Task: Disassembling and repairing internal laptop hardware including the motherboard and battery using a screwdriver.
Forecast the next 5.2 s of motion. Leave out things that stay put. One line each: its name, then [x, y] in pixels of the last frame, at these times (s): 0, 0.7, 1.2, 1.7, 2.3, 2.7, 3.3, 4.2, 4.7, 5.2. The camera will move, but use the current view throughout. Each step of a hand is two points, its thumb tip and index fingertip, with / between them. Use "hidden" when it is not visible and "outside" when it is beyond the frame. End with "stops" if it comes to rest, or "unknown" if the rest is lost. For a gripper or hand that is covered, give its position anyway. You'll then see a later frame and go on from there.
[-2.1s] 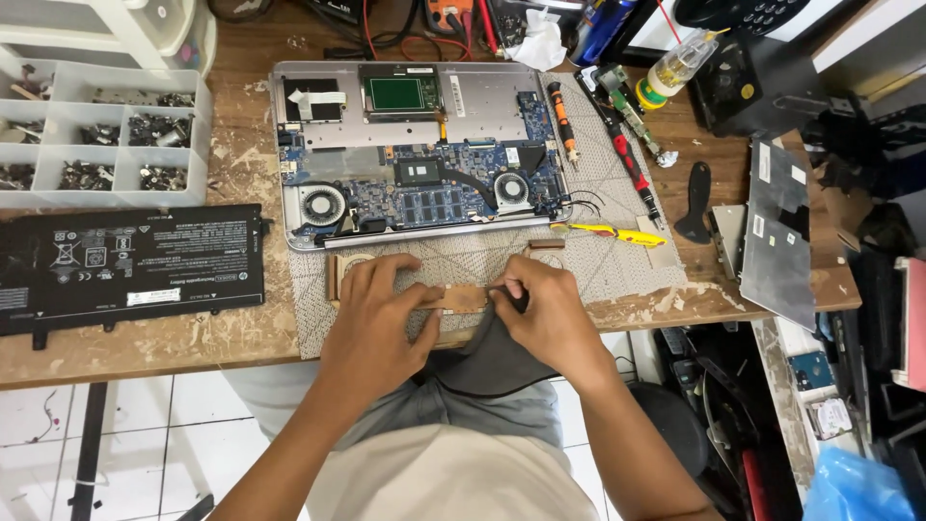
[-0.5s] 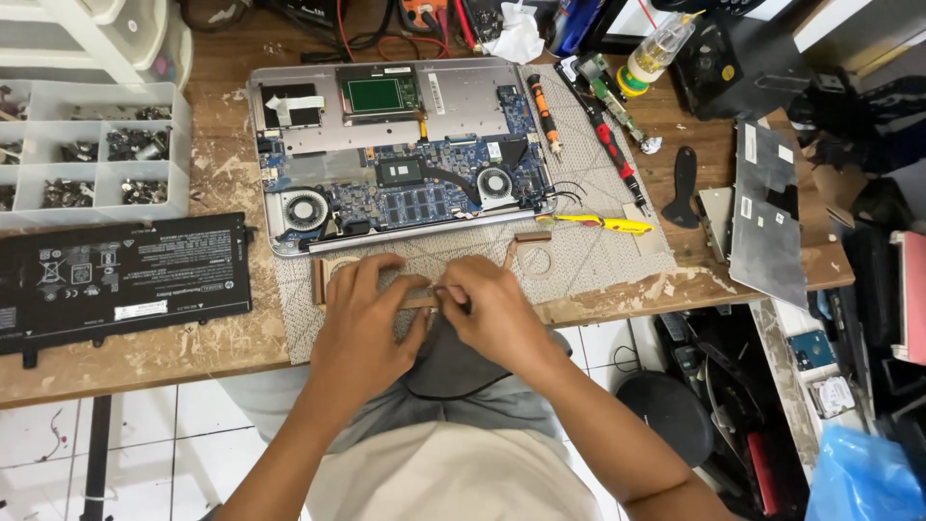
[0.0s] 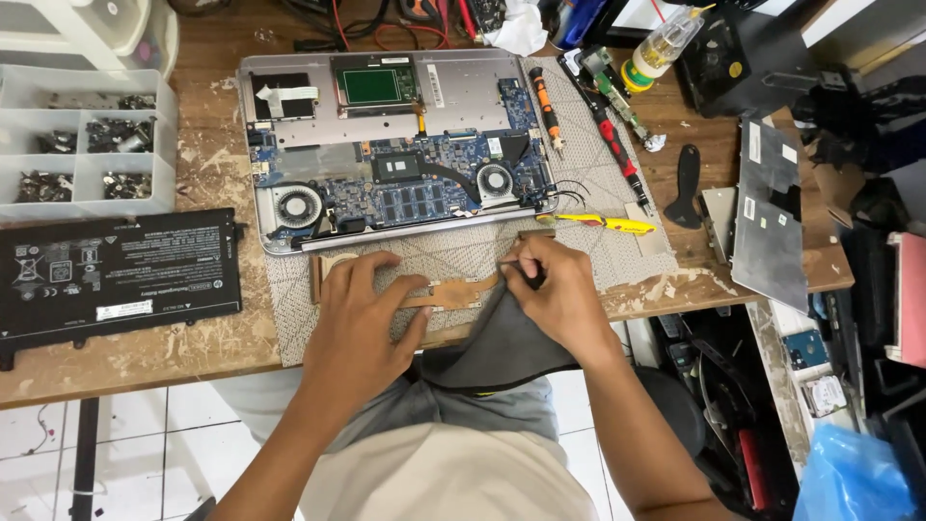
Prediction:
gray and yellow microfiber cloth: [499, 352] [524, 336] [525, 341] [512, 346] [499, 359] [490, 357] [516, 346] [543, 330] [536, 324] [541, 335]
left hand: [419, 314]/[421, 288] [462, 311]/[455, 285] [465, 309]/[459, 290] [464, 310]/[457, 289] [461, 311]/[459, 290] [462, 309]/[460, 288] [461, 309]/[459, 288] [470, 303]/[467, 283] [480, 300]/[460, 295] [482, 301]/[459, 295]
right hand: [509, 272]/[532, 282] [527, 250]/[549, 260] [515, 274]/[540, 278] [505, 282]/[530, 288] [489, 301]/[515, 310] [479, 296]/[505, 308] [528, 268]/[552, 286] [538, 261]/[574, 269] [530, 239]/[549, 252] [519, 267]/[536, 272]

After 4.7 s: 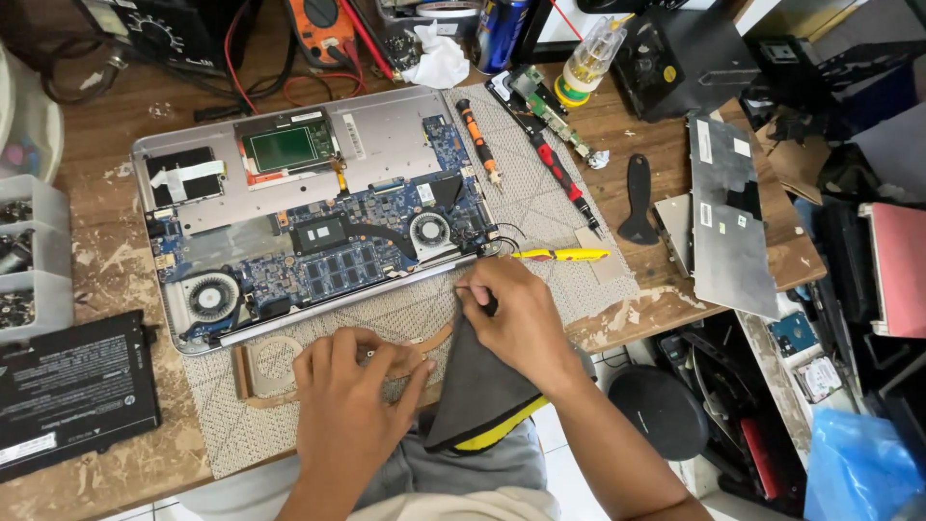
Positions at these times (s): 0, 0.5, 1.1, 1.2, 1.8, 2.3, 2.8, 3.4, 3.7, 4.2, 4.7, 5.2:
gray and yellow microfiber cloth: [485, 388] [490, 401] [489, 384] [488, 382] [494, 402] [466, 420] [444, 430] [463, 408] [444, 431] [425, 426] [423, 440] [424, 430]
left hand: [425, 367]/[402, 364] [427, 367]/[402, 363] [425, 368]/[398, 357] [426, 367]/[400, 356] [425, 367]/[404, 354] [418, 370]/[405, 354] [401, 375]/[405, 355] [384, 383]/[393, 350] [380, 386]/[392, 345] [360, 397]/[386, 338] [350, 392]/[374, 329] [351, 383]/[379, 332]
right hand: [470, 292]/[488, 308] [461, 326]/[476, 334] [478, 294]/[509, 307] [486, 291]/[515, 304] [492, 322]/[523, 331] [451, 323]/[478, 340] [416, 355]/[446, 369] [467, 320]/[491, 334] [424, 351]/[455, 368] [421, 341]/[444, 361] [401, 353]/[437, 376] [429, 345]/[455, 368]

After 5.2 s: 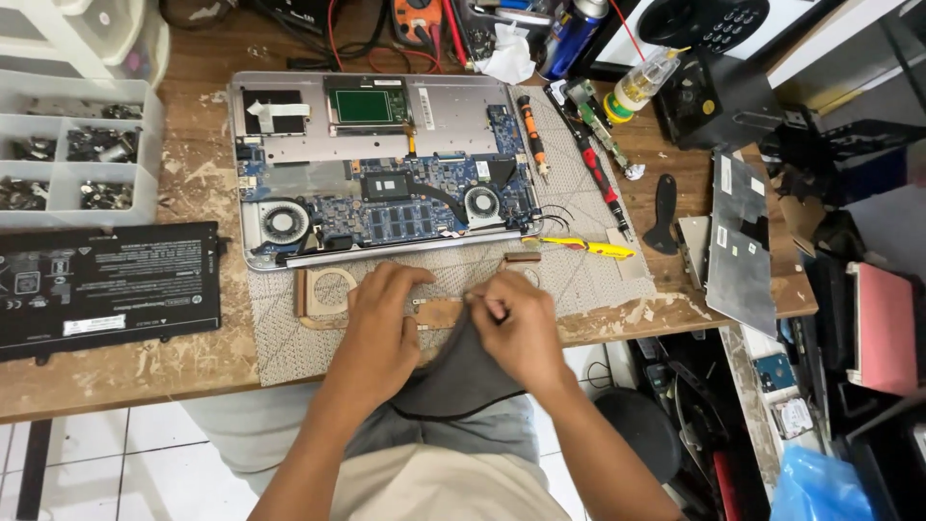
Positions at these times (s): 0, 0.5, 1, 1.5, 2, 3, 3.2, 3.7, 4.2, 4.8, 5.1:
gray and yellow microfiber cloth: [460, 375] [485, 372] [505, 352] [498, 374] [511, 357] [526, 352] [526, 354] [521, 370] [517, 370] [517, 351] [519, 360]
left hand: [399, 322]/[433, 279] [428, 321]/[441, 289] [457, 325]/[451, 301] stops
right hand: [472, 301]/[498, 322] [499, 291]/[529, 315] [519, 259]/[549, 287] [504, 304]/[536, 317] [518, 271]/[540, 287] [546, 268]/[569, 278] [551, 277]/[573, 286] [529, 288]/[556, 302] [521, 293]/[543, 300] [539, 264]/[560, 277] [545, 278]/[569, 289]

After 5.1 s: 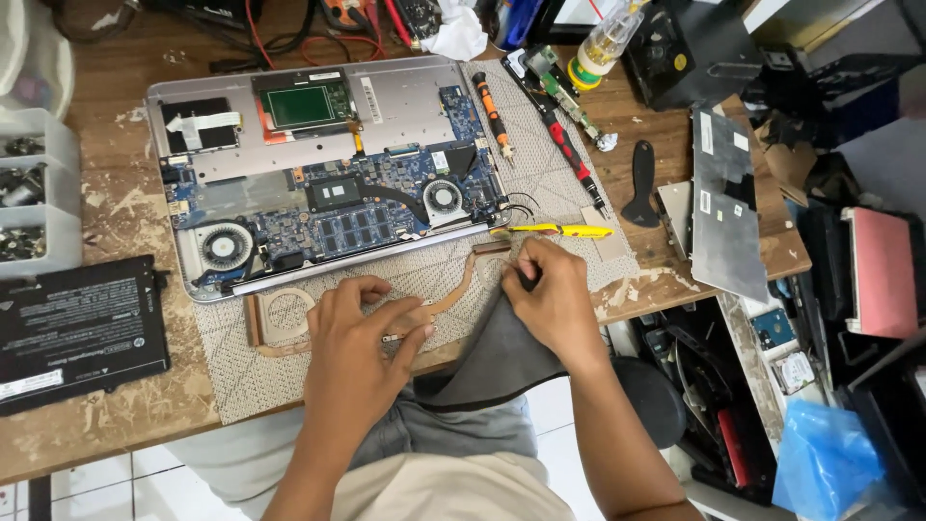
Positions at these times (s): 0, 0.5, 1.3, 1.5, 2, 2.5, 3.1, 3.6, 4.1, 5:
gray and yellow microfiber cloth: [495, 362] [496, 356] [481, 358] [477, 370] [470, 353] [459, 375] [471, 357] [476, 374] stops
right hand: [515, 271]/[540, 282] [508, 264]/[529, 277] [471, 261]/[497, 279] [456, 287]/[482, 298] [464, 256]/[487, 269] [456, 296]/[484, 312] [467, 269]/[493, 285] [464, 299]/[500, 310] [476, 300]/[483, 297] [469, 291]/[465, 286]

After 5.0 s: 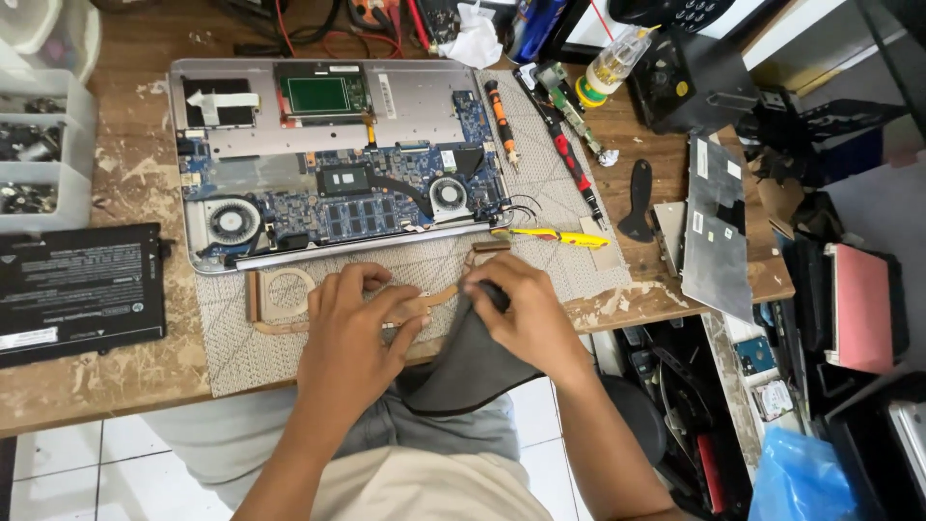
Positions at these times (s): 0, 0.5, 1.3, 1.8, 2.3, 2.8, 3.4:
gray and yellow microfiber cloth: [470, 363] [453, 373] [439, 383] [419, 378] [405, 385] [420, 382] [409, 392]
left hand: [418, 322]/[412, 299] [421, 320]/[413, 297] [381, 321]/[405, 284] [363, 319]/[396, 278] [354, 314]/[383, 279] [382, 317]/[391, 282] [345, 322]/[379, 281]
right hand: [470, 286]/[465, 281] [445, 303]/[444, 294] [414, 322]/[408, 316] [405, 297]/[399, 288] [401, 314]/[395, 302] [410, 316]/[403, 306] [400, 328]/[395, 320]

